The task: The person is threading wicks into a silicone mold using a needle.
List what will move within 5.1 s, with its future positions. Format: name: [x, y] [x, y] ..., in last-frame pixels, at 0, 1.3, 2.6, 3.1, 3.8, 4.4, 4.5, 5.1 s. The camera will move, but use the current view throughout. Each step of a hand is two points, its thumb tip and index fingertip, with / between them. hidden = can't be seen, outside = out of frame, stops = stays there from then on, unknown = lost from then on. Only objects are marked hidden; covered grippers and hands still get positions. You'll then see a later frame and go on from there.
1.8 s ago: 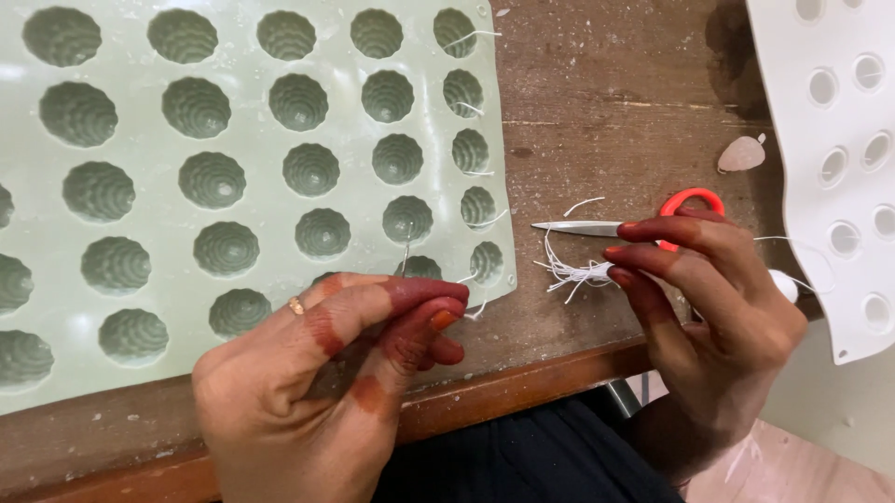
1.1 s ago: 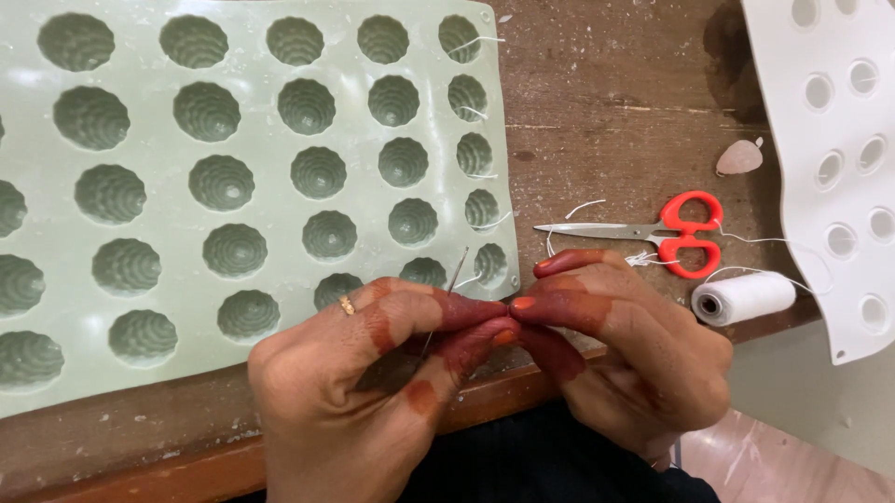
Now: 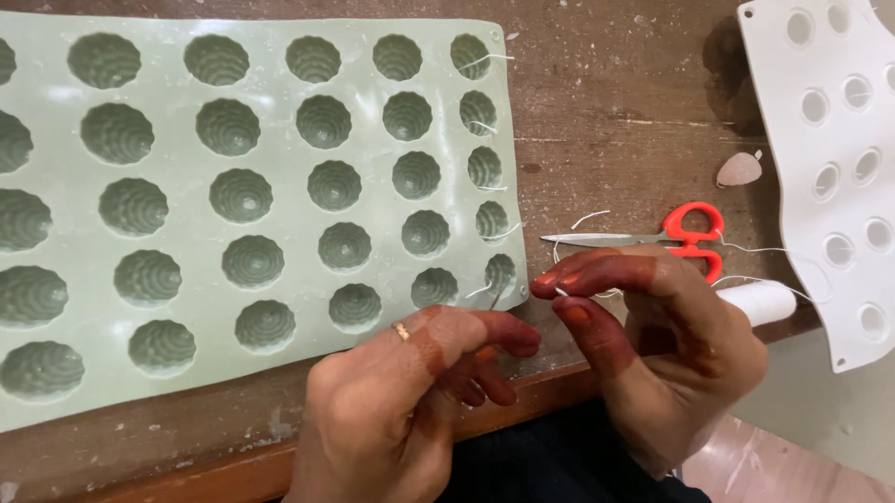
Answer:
thin metal needle: [495, 300] hidden [517, 315] [519, 316] [521, 316] [526, 317] [529, 316] [541, 312]
short white wick piece: [562, 292] hidden [542, 304] [537, 306] [537, 309] [543, 310] [546, 311] [560, 307]
left hand: [435, 366]/[500, 325] [488, 329]/[472, 294] [495, 343]/[487, 323] [494, 346]/[486, 325] [494, 344]/[489, 325] [504, 342]/[495, 323] [512, 343]/[497, 320] [520, 329]/[497, 303]
right hand: [569, 305]/[577, 280] [501, 317]/[536, 286] [551, 306]/[563, 302] [547, 313]/[556, 300] [540, 316]/[553, 303] [533, 321]/[548, 307] [541, 321]/[552, 307] [550, 323]/[558, 304]

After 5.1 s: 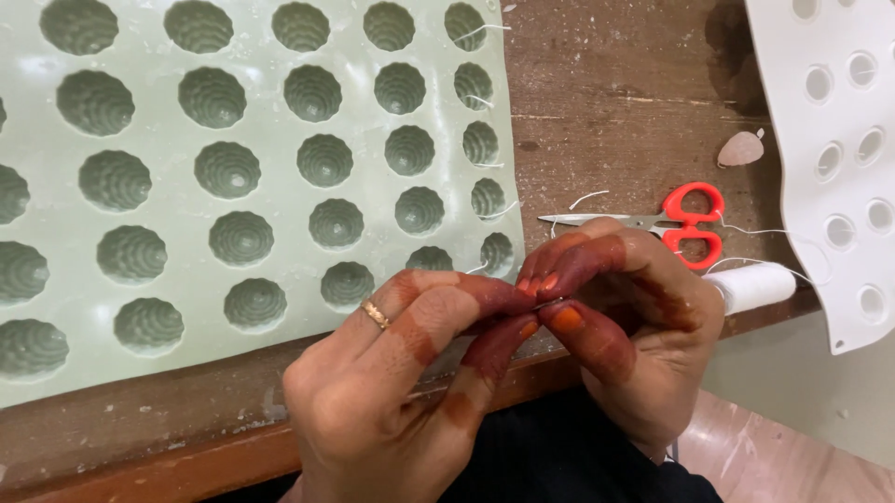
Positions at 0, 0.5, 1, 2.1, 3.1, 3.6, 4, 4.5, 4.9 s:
thin metal needle: [545, 305] [532, 304] [507, 293] hidden hidden hidden hidden hidden hidden
short white wick piece: [564, 299] [542, 297] [541, 304] hidden hidden hidden [526, 321] stops
left hand: [522, 322]/[499, 295] [515, 325]/[492, 300] [494, 317]/[489, 284] [509, 316]/[492, 279] [509, 328]/[491, 293] [510, 323]/[491, 296] [492, 318]/[487, 310] [514, 342]/[497, 307] [505, 329]/[486, 298]
right hand: [553, 315]/[561, 296] [556, 305]/[563, 271] [542, 302]/[559, 293] [515, 304]/[554, 279] [527, 316]/[558, 289] [518, 320]/[551, 292] [539, 321]/[556, 300] [525, 324]/[555, 299] [515, 325]/[547, 299]

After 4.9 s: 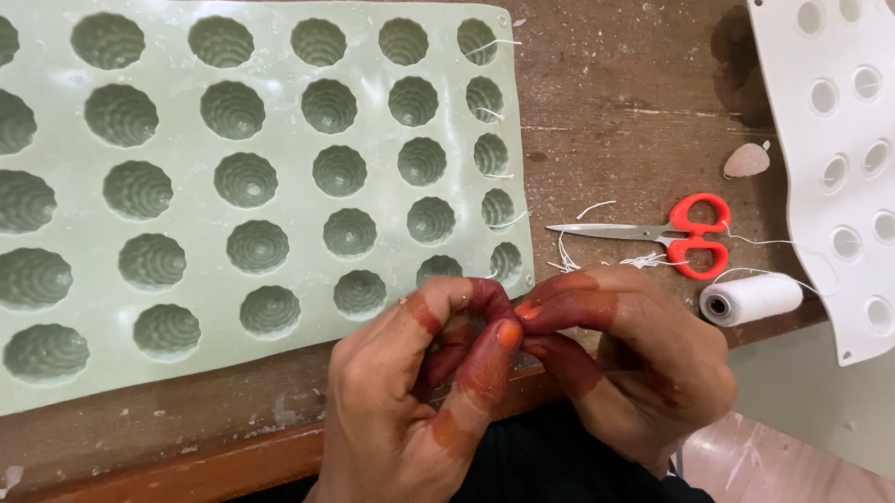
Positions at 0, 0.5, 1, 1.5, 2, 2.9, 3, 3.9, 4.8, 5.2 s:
thin metal needle: hidden hidden hidden hidden hidden [483, 309] [489, 304] [555, 308] stops
short white wick piece: [530, 322] [529, 320] [523, 325] [517, 329] [526, 323] [542, 313] [549, 312] [574, 304] [569, 304] [567, 302]
left hand: [510, 332]/[491, 302] [500, 328]/[494, 308] [502, 331]/[492, 309] [488, 319]/[487, 314] [510, 338]/[493, 310] [462, 332]/[493, 294] [465, 318]/[503, 277] [541, 333]/[532, 302] stops
right hand: [520, 328]/[551, 303] [532, 318]/[557, 302] [524, 329]/[550, 303] [525, 322]/[551, 297] [528, 329]/[554, 301] [554, 311]/[568, 286] [559, 309]/[577, 282] [587, 311]/[599, 292] [581, 306]/[592, 291] [577, 301]/[586, 282]

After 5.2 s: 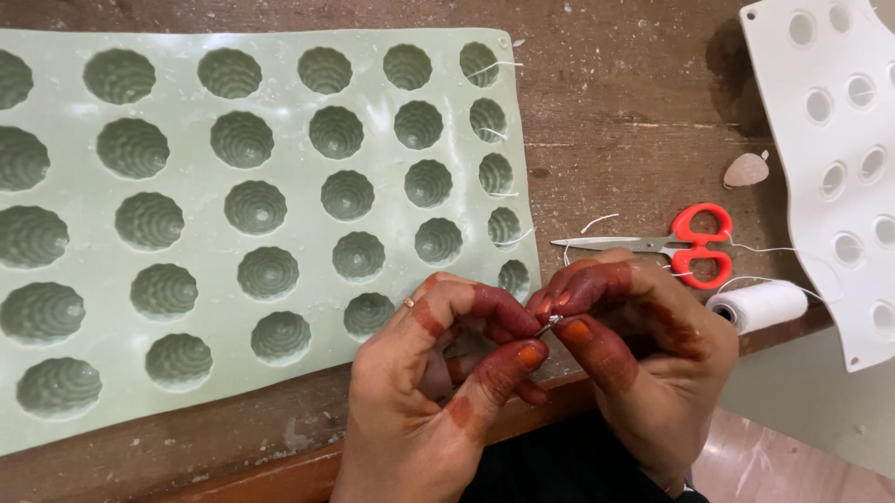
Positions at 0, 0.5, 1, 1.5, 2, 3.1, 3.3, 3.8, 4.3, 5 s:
thin metal needle: [541, 330] [460, 309] [502, 330] [471, 330] [472, 337] hidden hidden hidden hidden hidden
short white wick piece: [555, 319] [572, 309] [599, 321] [596, 312] [549, 337] hidden hidden [542, 354] hidden hidden
left hand: [533, 352]/[523, 316] [518, 328]/[517, 303] [566, 373]/[556, 345] [536, 360]/[533, 343] [524, 356]/[509, 330] [533, 363]/[520, 332] [533, 362]/[521, 326] [521, 340]/[516, 335] [537, 359]/[516, 331] [524, 336]/[509, 315]
right hand: [565, 318]/[572, 299] [613, 313]/[609, 318] [651, 308]/[628, 295] [701, 282]/[664, 274] [544, 373]/[551, 303] [558, 354]/[578, 326] [556, 341]/[576, 321] [550, 337]/[573, 322] [555, 333]/[577, 319] [551, 326]/[569, 305]

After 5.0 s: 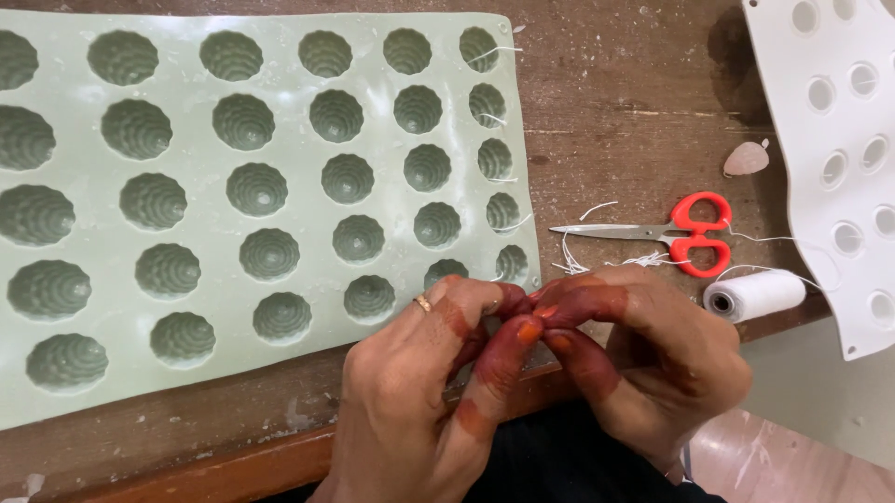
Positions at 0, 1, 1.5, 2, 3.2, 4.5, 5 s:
short white wick piece: hidden [565, 305] [560, 309] [563, 312] [563, 313] hidden [531, 321]
left hand: [522, 328]/[507, 307] [520, 345]/[507, 324] [527, 342]/[516, 325] [529, 344]/[524, 322] [529, 340]/[522, 326] [523, 323]/[504, 300] [500, 313]/[494, 294]
right hand: [550, 319]/[569, 297] [576, 305]/[581, 296] [569, 308]/[575, 303] [569, 312]/[578, 303] [566, 315]/[577, 304] [528, 316]/[558, 292] [549, 321]/[554, 308]

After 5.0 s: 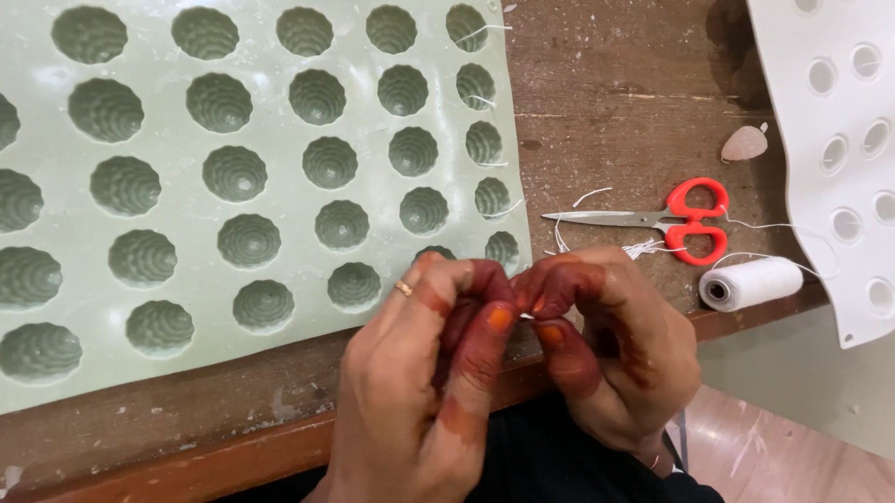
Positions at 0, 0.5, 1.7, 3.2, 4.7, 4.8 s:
thin metal needle: hidden [494, 282] [540, 307] [539, 306] [497, 311] [498, 310]
short white wick piece: [527, 316] [569, 292] [556, 300] [554, 301] [503, 303] [506, 303]
left hand: [496, 308]/[489, 289] [485, 313]/[507, 279] [516, 337]/[514, 311] [513, 336]/[507, 311] [456, 345]/[468, 312] [456, 343]/[471, 309]
right hand: [546, 316]/[552, 302] [589, 286]/[578, 281] [575, 295]/[562, 291] [571, 306]/[558, 296] [545, 330]/[564, 281] [514, 343]/[539, 307]

